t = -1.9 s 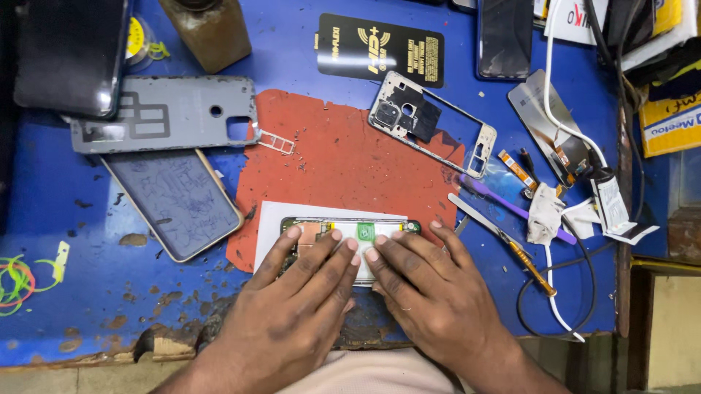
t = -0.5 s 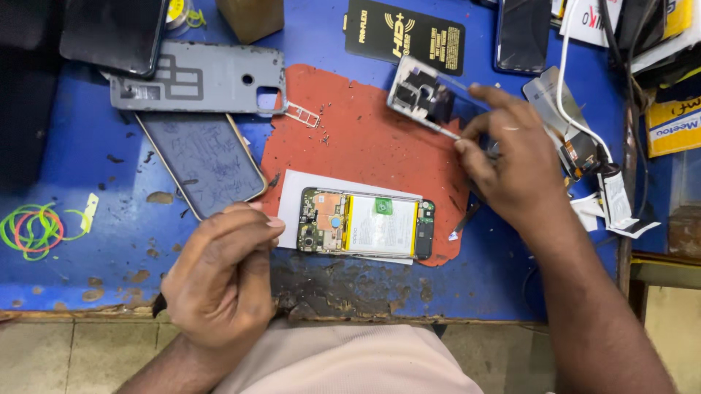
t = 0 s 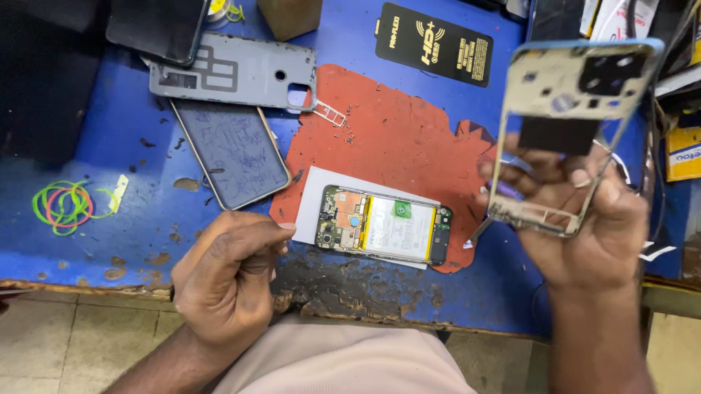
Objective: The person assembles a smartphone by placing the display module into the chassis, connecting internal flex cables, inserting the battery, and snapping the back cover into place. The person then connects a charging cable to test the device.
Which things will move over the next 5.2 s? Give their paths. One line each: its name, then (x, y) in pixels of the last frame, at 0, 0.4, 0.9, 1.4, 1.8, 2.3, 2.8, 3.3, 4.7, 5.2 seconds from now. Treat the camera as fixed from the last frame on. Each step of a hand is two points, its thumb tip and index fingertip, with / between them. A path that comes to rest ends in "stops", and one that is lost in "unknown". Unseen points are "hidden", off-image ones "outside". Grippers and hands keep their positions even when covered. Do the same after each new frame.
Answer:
phone mid-frame with light blue rim: (567, 137) (469, 197) (417, 218) (417, 235) (447, 245) (466, 270) (315, 187) (305, 180) (480, 313) (434, 311)
silver metal tweezers: (518, 224) (518, 224) (518, 224) (518, 224) (518, 224) (518, 224) (518, 224) (514, 219) (525, 348) (484, 338)
left hand: (261, 233)/(279, 225) (325, 212)/(328, 174) (383, 197)/(389, 134) (377, 221)/(381, 150) (376, 242)/(407, 204) (400, 283)/(430, 213) (372, 244)/(382, 217) (379, 255)/(382, 178) (437, 312)/(478, 238) (449, 319)/(453, 242)
right hand: (606, 186)/(573, 185) (551, 217)/(483, 201) (503, 234)/(434, 189) (491, 262)/(442, 211) (463, 264)/(427, 232) (460, 247)/(455, 220) (557, 230)/(564, 221) (510, 232)/(519, 222) (476, 300)/(490, 296) (451, 304)/(462, 297)

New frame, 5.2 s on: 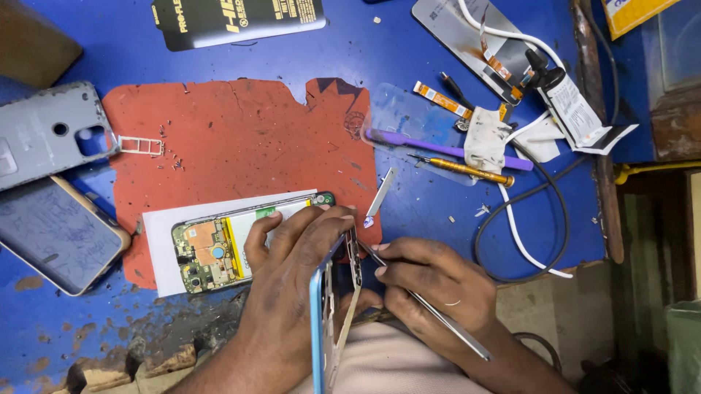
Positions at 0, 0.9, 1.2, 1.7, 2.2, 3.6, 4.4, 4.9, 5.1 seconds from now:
phone mid-frame with light blue rim: (334, 312) (338, 307) (340, 307) (343, 307) (342, 304) (338, 289) (230, 246) (257, 238) (259, 236)
silver metal tweezers: (427, 306) (427, 305) (429, 299) (413, 325) (434, 303) (435, 307) (536, 211) (516, 238) (506, 215)
left hand: (378, 301)/(348, 220) (379, 299)/(351, 218) (379, 298)/(349, 217) (374, 299)/(353, 218) (377, 297)/(351, 215) (384, 299)/(349, 213) (299, 336)/(292, 180) (220, 307)/(298, 183) (211, 302)/(299, 183)
right hand: (385, 279)/(389, 271) (386, 277)/(388, 270) (387, 276)/(389, 264) (369, 282)/(373, 264) (392, 270)/(394, 261) (414, 268)/(415, 260) (463, 221)/(491, 196) (422, 240)/(427, 227) (410, 240)/(422, 218)

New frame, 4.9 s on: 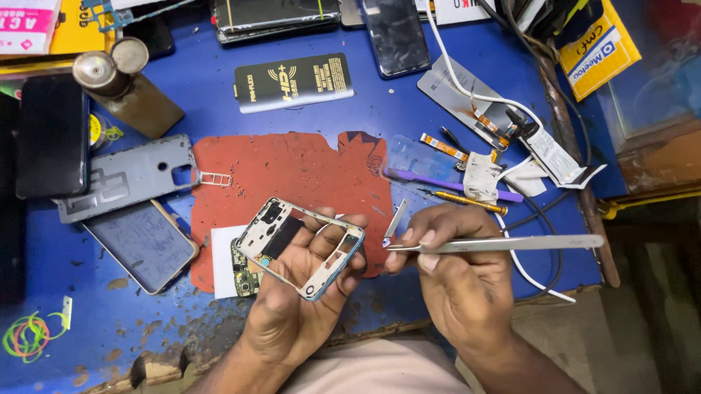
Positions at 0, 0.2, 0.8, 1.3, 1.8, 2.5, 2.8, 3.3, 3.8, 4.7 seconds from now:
phone mid-frame with light blue rim: (300, 248) (302, 248) (286, 248) (276, 248) (252, 288) (336, 247) (345, 264) (343, 254) (309, 253) (305, 254)
silver metal tweezers: (498, 244) (488, 226) (454, 300) (505, 285) (425, 207) (415, 208) stops
left hand: (276, 292)/(330, 212) (269, 289)/(331, 212) (305, 305)/(326, 209) (306, 309)/(315, 206) (356, 356)/(301, 225) (289, 265)/(285, 225) (305, 281)/(303, 243) (255, 268)/(251, 224) (209, 301)/(196, 294) (255, 317)/(257, 279)
right hand: (430, 255)/(433, 243) (419, 253)/(428, 235) (375, 272)/(397, 259) (428, 260)/(456, 249) (448, 231)/(462, 214) (421, 252)/(407, 233) (441, 248)/(372, 255) (414, 275)/(359, 234) (353, 285)/(306, 293) (350, 284)/(310, 290)

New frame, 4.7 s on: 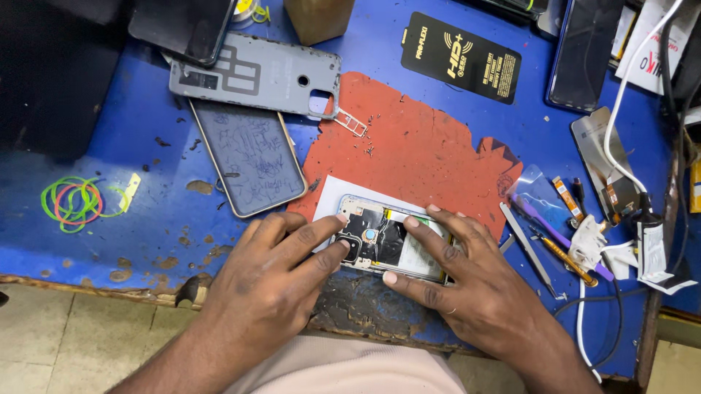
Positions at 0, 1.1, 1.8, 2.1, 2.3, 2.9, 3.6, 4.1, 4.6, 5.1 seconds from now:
phone mid-frame with light blue rim: (394, 241) (397, 225) (399, 201) (405, 193) (435, 188) (454, 200) (462, 206) (439, 207) (414, 213) (368, 209)
smartphone display body with battery and circuit board: (394, 242) (401, 228) (405, 208) (413, 203) (445, 205) (467, 215) (469, 219) (451, 223) (425, 227) (377, 221)
left hand: (317, 281)/(340, 246) (370, 228)/(379, 207) (381, 205)/(390, 183) (388, 201)/(395, 166) (415, 196)/(414, 164) (432, 205)/(436, 177) (450, 222)/(454, 196) (419, 219)/(421, 198) (402, 219)/(423, 195) (348, 212)/(355, 189)
right hand: (420, 288)/(385, 279) (439, 260)/(425, 225) (417, 220)/(424, 196) (430, 214)/(438, 183) (466, 206)/(481, 174) (464, 210)/(478, 169) (477, 213)/(490, 185) (453, 225)/(470, 191) (417, 228)/(432, 206) (398, 229)/(406, 212)

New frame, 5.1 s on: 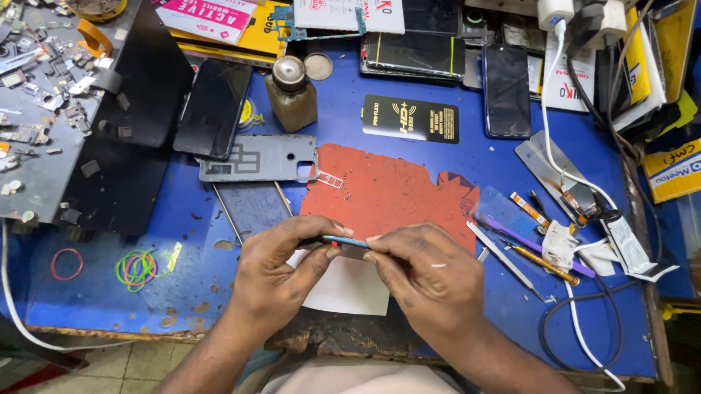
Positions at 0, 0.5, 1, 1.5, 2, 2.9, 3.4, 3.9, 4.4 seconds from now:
phone mid-frame with light blue rim: (348, 243) (360, 256) (355, 261) (368, 260) (368, 258) (395, 247) (409, 242) (397, 252) (375, 246)
smartphone display body with battery and circuit board: (348, 247) (360, 258) (355, 263) (368, 260) (368, 258) (395, 248) (409, 245) (397, 253) (375, 247)
left hand: (334, 248)/(336, 229) (344, 265)/(346, 247) (341, 269)/(343, 251) (336, 267)/(339, 252) (339, 266)/(342, 251) (412, 260)/(422, 241) (393, 248)/(392, 225) (400, 260)/(401, 240) (385, 257)/(376, 234)
right hand: (375, 256)/(376, 240) (383, 265)/(386, 249) (376, 271)/(380, 257) (397, 269)/(402, 255) (404, 268)/(407, 254) (425, 264)/(431, 241) (430, 261)/(445, 240) (426, 266)/(442, 252) (415, 261)/(428, 244)

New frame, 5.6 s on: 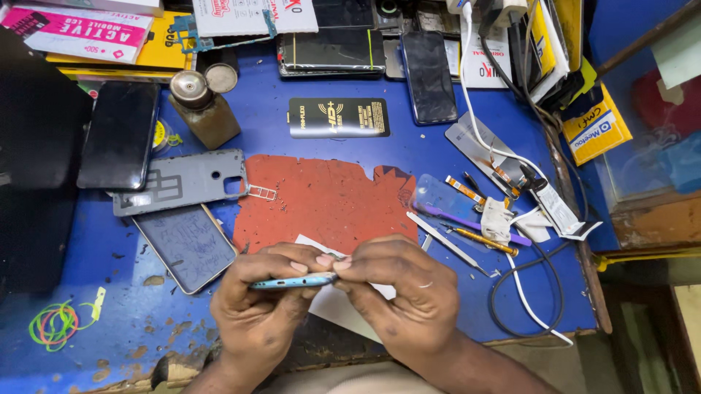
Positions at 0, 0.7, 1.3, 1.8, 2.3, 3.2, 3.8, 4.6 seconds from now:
phone mid-frame with light blue rim: (296, 281) (303, 266) (345, 258) (322, 256) (319, 264) (335, 260) (339, 172) (323, 226)
smartphone display body with battery and circuit board: (296, 281) (303, 260) (345, 259) (322, 257) (319, 265) (335, 261) (339, 172) (323, 226)
left hand: (313, 286)/(293, 270) (257, 268)/(231, 244) (328, 277)/(325, 250) (313, 250)/(312, 230) (312, 258)/(310, 239) (328, 249)/(328, 230) (330, 205)/(326, 184) (326, 227)/(323, 201)
right hand: (340, 281)/(347, 265) (365, 275)/(366, 255) (376, 285)/(395, 225) (365, 277)/(375, 238) (362, 283)/(365, 254) (377, 277)/(383, 246) (319, 210)/(316, 184) unknown

